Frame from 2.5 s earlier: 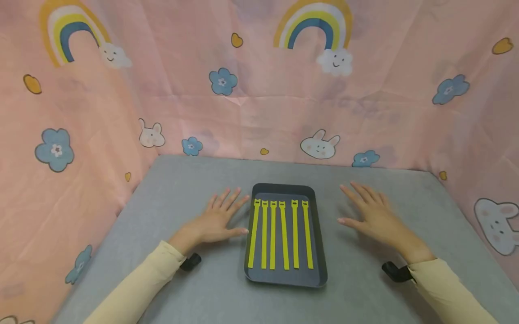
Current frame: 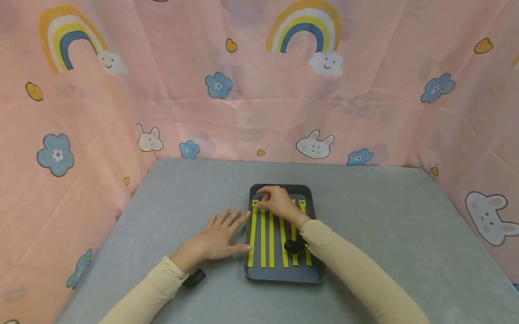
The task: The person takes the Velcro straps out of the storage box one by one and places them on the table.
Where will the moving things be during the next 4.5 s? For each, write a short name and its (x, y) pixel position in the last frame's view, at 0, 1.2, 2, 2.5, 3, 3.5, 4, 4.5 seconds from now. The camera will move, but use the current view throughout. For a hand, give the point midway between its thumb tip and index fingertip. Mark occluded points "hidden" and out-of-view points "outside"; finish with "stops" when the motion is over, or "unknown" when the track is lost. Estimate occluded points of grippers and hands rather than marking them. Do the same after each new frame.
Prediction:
yellow Velcro strap: (253, 233) (253, 233) (253, 233) (253, 233) (253, 232) (254, 228) (256, 223) (261, 213)
right hand: (263, 198) (262, 202) (261, 203) (260, 203) (260, 200) (260, 194) (262, 189) (269, 181)

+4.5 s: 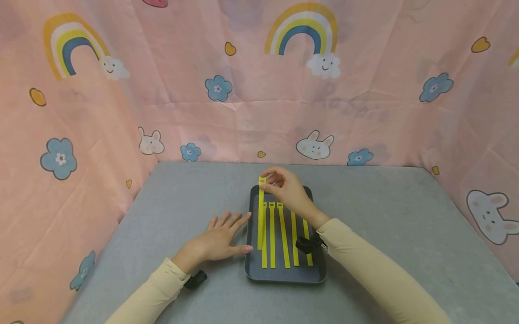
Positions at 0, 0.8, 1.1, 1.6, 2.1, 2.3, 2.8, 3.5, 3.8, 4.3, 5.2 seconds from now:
yellow Velcro strap: (261, 213) (293, 194) (313, 194) (336, 208) (345, 224) (344, 229) (342, 234) (336, 237) (334, 236) stops
right hand: (268, 182) (307, 162) (328, 160) (346, 173) (352, 188) (350, 191) (346, 197) (338, 200) (334, 201) (331, 203) (331, 207)

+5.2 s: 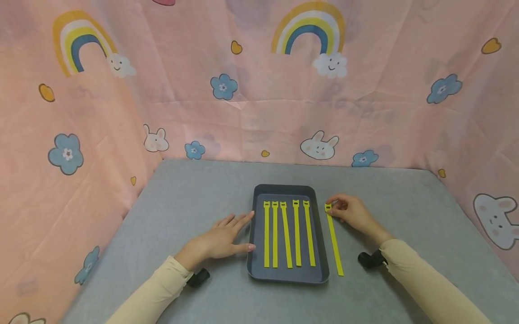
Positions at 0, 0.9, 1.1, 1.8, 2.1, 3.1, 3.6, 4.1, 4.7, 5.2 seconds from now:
right hand: (334, 207) (334, 207) (334, 207) (331, 193) (320, 191) (282, 194) (275, 199) (274, 202) stops

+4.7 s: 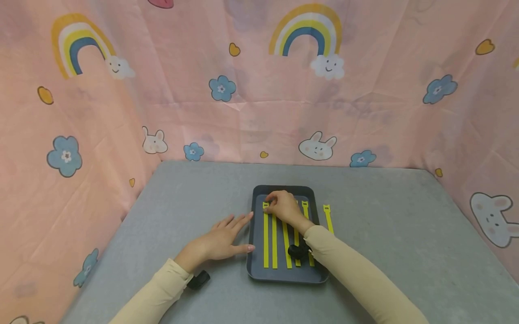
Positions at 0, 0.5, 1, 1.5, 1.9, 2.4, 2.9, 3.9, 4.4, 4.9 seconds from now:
yellow Velcro strap: (266, 235) (266, 235) (266, 235) (266, 235) (265, 234) (264, 233) (263, 231) (267, 218) (270, 206) (280, 198)
right hand: (271, 204) (272, 205) (272, 205) (271, 205) (270, 204) (269, 202) (267, 199) (273, 186) (279, 178) (295, 167)

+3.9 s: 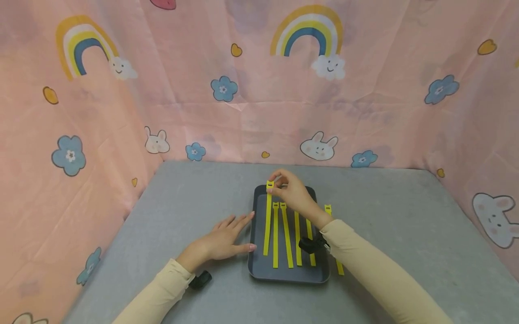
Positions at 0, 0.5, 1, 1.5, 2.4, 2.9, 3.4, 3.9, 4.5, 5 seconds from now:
yellow Velcro strap: (268, 218) (271, 206) (282, 198) (308, 194) (349, 213) (361, 232) (357, 238) (350, 237) (348, 240) (348, 241)
right hand: (274, 186) (280, 178) (296, 167) (324, 161) (363, 180) (366, 196) (357, 200) (350, 201) (347, 207) (346, 208)

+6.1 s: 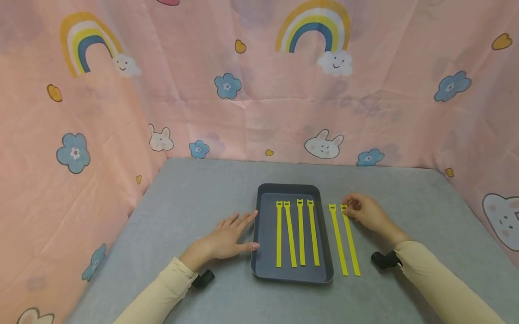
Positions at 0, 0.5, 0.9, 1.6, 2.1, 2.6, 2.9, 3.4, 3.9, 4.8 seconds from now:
right hand: (350, 207) (349, 207) (351, 205) (341, 198) (322, 195) (303, 196) (299, 195) (291, 198) (288, 200) (287, 203)

